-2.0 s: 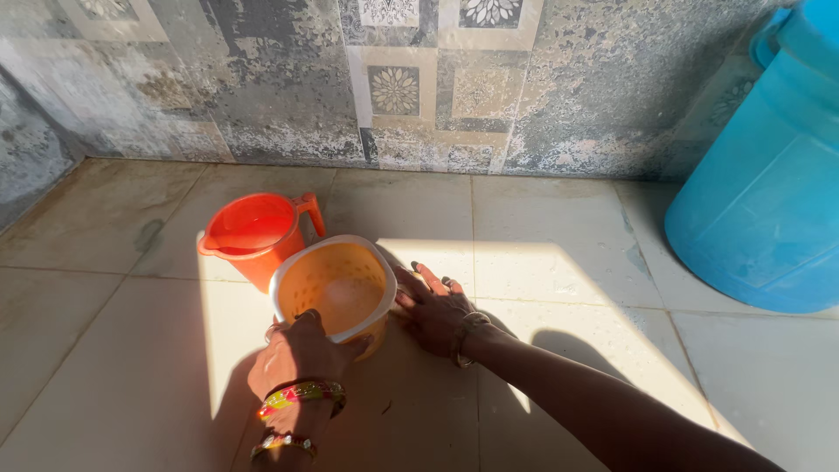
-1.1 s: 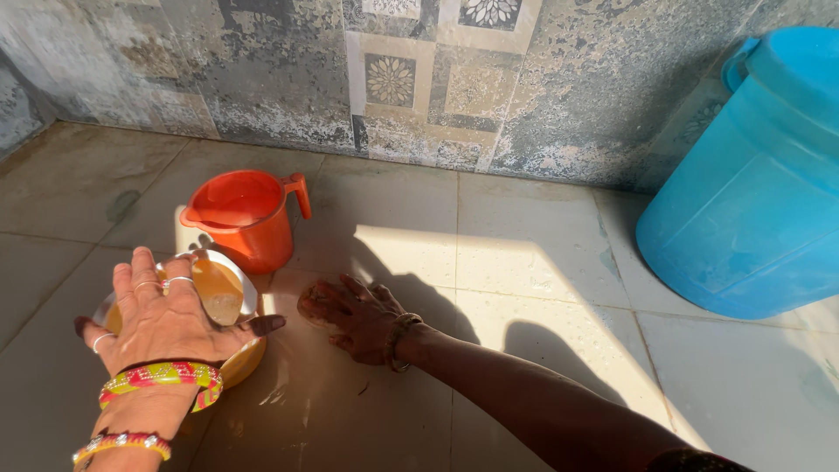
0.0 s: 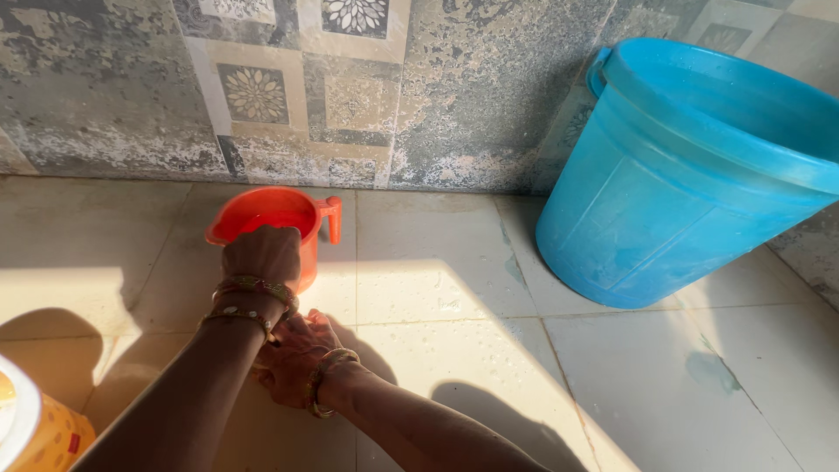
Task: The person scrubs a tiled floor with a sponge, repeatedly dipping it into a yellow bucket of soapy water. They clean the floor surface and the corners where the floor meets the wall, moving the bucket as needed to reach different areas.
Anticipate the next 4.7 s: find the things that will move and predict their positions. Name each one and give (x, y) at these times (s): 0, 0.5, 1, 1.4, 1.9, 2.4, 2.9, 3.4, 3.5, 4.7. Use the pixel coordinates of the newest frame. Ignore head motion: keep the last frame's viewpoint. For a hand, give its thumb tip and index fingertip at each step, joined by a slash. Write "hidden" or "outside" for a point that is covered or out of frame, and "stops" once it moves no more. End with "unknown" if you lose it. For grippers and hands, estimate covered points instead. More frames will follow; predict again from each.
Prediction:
yellow plastic jug with white rim: (29, 426) (29, 426) (29, 426) (29, 426) (29, 426) (29, 426) (29, 426) (29, 426) (29, 426) outside
red plastic mug: (273, 231) (372, 215) stops
small oval scrubbing sponge: (266, 347) (297, 260) (234, 310) (206, 220) (209, 292) (189, 192) (117, 308) (178, 297) (168, 295) (149, 378)
left hand: (285, 247)/(285, 253) (271, 310)/(259, 263) (217, 369)/(154, 324) (253, 345)/(155, 300) (245, 332)/(129, 299) (198, 314)/(116, 299) (135, 311)/(76, 308) (177, 378)/(148, 354) (163, 390)/(131, 358) outside/(23, 470)
right hand: (264, 375)/(247, 330) (297, 290)/(292, 251) (255, 350)/(220, 321) (206, 247)/(190, 218) (222, 319)/(191, 298) (184, 209)/(172, 191) (155, 356)/(115, 325) (188, 331)/(155, 307) (179, 330)/(145, 302) (153, 426)/(118, 390)

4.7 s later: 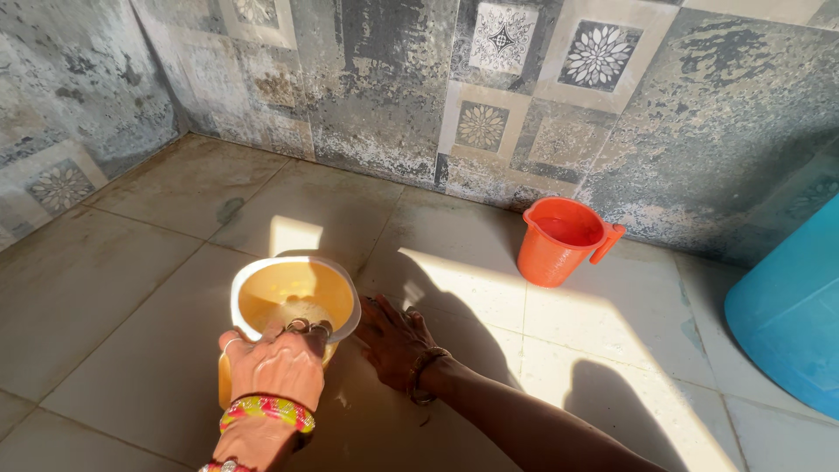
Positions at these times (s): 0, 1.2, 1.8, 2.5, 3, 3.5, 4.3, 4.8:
yellow plastic jug with white rim: (291, 312) (246, 291) (165, 319) stops
small oval scrubbing sponge: (368, 319) (348, 302) (336, 284) (361, 315) (326, 272) (386, 290) (322, 307) (332, 245)
left hand: (303, 354)/(311, 349) (268, 324)/(273, 319) (260, 351)/(243, 297) (342, 386)/(284, 324) (347, 389)/(271, 311) (349, 391)/(286, 315) (349, 364)/(280, 301) (333, 344)/(279, 296)
right hand: (366, 353)/(349, 320) (357, 340)/(334, 299) (342, 318)/(319, 283) (370, 348)/(347, 316) (333, 302)/(314, 269) (392, 320)/(370, 290) (332, 340)/(309, 313) (333, 273)/(319, 244)

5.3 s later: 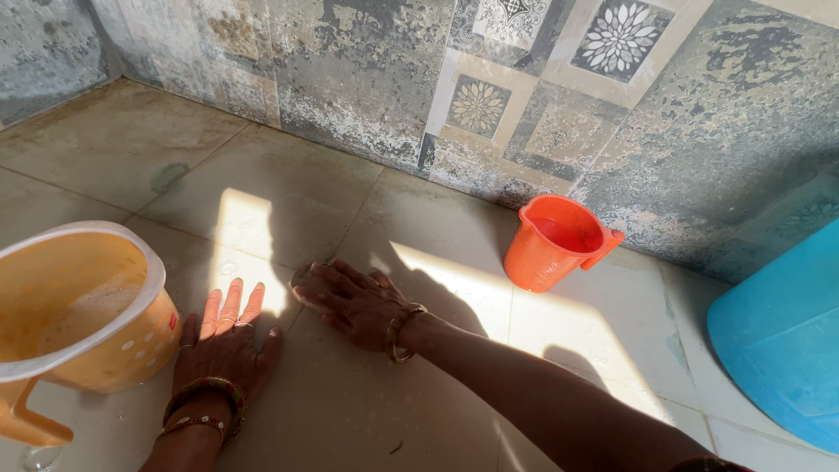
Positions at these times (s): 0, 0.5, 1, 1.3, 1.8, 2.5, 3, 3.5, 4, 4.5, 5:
small oval scrubbing sponge: (313, 285) (253, 217) (298, 213) (368, 206) (217, 212) (364, 201) (327, 219) (387, 268) (385, 290) (364, 255) (321, 195)
left hand: (275, 334)/(256, 286) (290, 292)/(223, 245) (289, 293)/(249, 253) (291, 293)/(257, 251) (283, 283)/(215, 235) (280, 285)/(231, 232) (299, 285)/(252, 247) (369, 387)/(319, 292) (341, 460)/(337, 335) (357, 352)/(299, 287) (365, 306)/(286, 251)
right hand: (321, 315)/(300, 289) (258, 244)/(246, 216) (297, 237)/(286, 206) (361, 225)/(355, 197) (221, 239)/(205, 214) (354, 220)/(349, 194) (330, 248)/(313, 217) (400, 319)/(375, 269) (399, 343)/(371, 292) (384, 297)/(350, 256) (323, 237)/(308, 204)

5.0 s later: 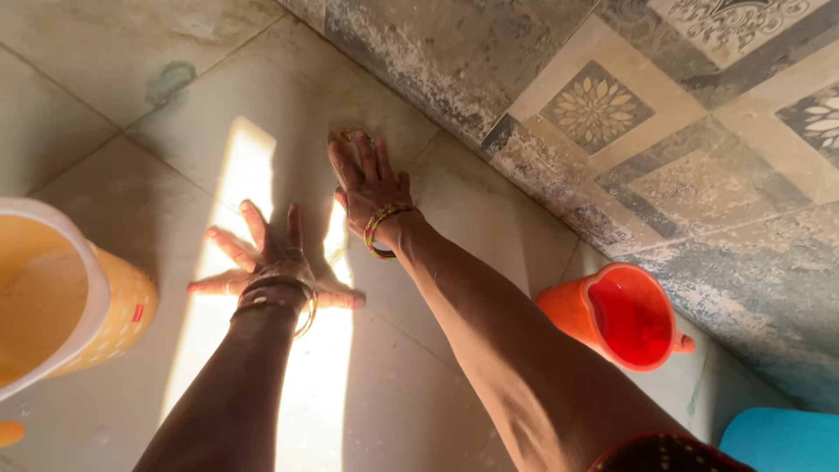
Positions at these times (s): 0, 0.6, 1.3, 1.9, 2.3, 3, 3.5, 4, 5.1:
small oval scrubbing sponge: (350, 151) (369, 189) (418, 220) (264, 155) (375, 134) (250, 147) (280, 104) (249, 186) (211, 249)
left hand: (363, 316)/(292, 217) (337, 317)/(290, 215) (330, 317)/(258, 202) (273, 234)/(234, 195) (265, 182)/(210, 143) (241, 166)/(185, 137) (245, 172)/(179, 125) (251, 202)/(201, 171) (146, 227)/(95, 204)
right hand: (341, 206)/(332, 158) (368, 244)/(356, 194) (409, 258)/(404, 207) (269, 215)/(251, 155) (372, 179)/(359, 131) (273, 204)/(245, 160) (286, 155)/(265, 104) (269, 243)/(249, 205) (248, 296)/(197, 267)

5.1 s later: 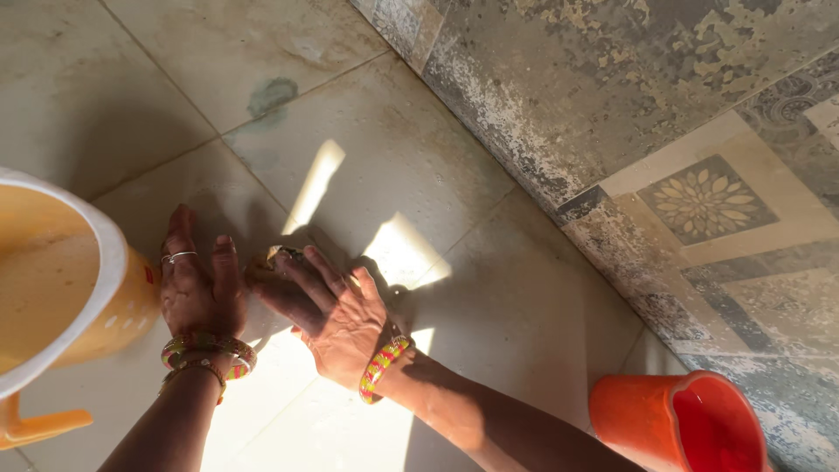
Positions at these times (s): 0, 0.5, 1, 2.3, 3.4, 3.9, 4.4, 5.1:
small oval scrubbing sponge: (278, 270) (242, 85) (317, 155) (331, 52) (245, 26) (328, 10) outside outside
left hand: (226, 238)/(181, 206) (248, 179)/(203, 147) (261, 177)/(217, 135) (268, 181)/(222, 135) (227, 76)/(175, 42) (242, 86)/(204, 31) (231, 54)/(175, 5) (202, 46)/(126, 25)
right hand: (301, 325)/(262, 287) (255, 140)/(223, 87) (333, 208)/(304, 163) (317, 81)/(322, 44) (256, 74)/(234, 26) (319, 46)/outside (247, 7)/outside outside

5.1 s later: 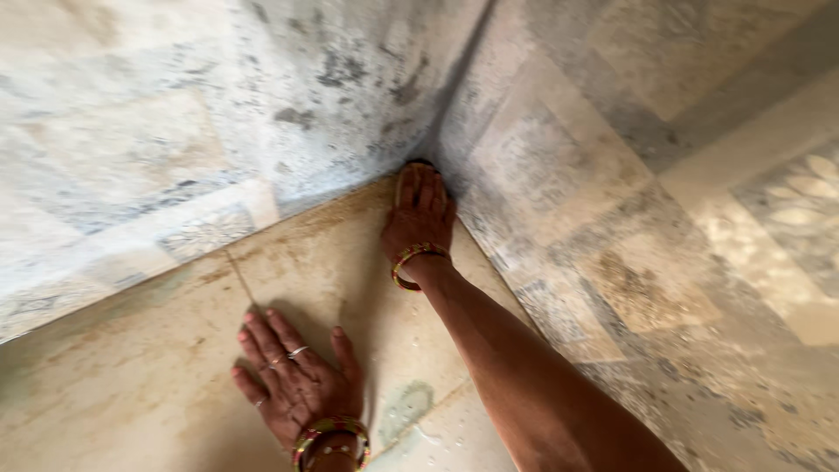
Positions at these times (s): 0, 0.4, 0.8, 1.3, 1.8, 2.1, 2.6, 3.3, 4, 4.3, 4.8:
yellow plastic jug with white rim: hidden hidden hidden outside outside outside outside outside (156, 439) stops
small oval scrubbing sponge: (418, 184) (306, 252) (390, 246) (360, 399) outside outside outside (342, 398) (382, 371) (391, 265) (418, 202)
left hand: (335, 329)/(264, 310) (312, 340)/(256, 311) (307, 330)/(251, 305) (318, 382)/(287, 342) outside outside outside outside (389, 443)/(349, 393) (395, 385)/(341, 325) (391, 356)/(327, 308)
right hand: (389, 211)/(411, 168) (304, 297)/(292, 242) (365, 291)/(368, 236) outside/(337, 402) outside outside outside (327, 469)/(326, 398) (382, 420)/(364, 364) (378, 311)/(375, 256) (389, 230)/(402, 183)

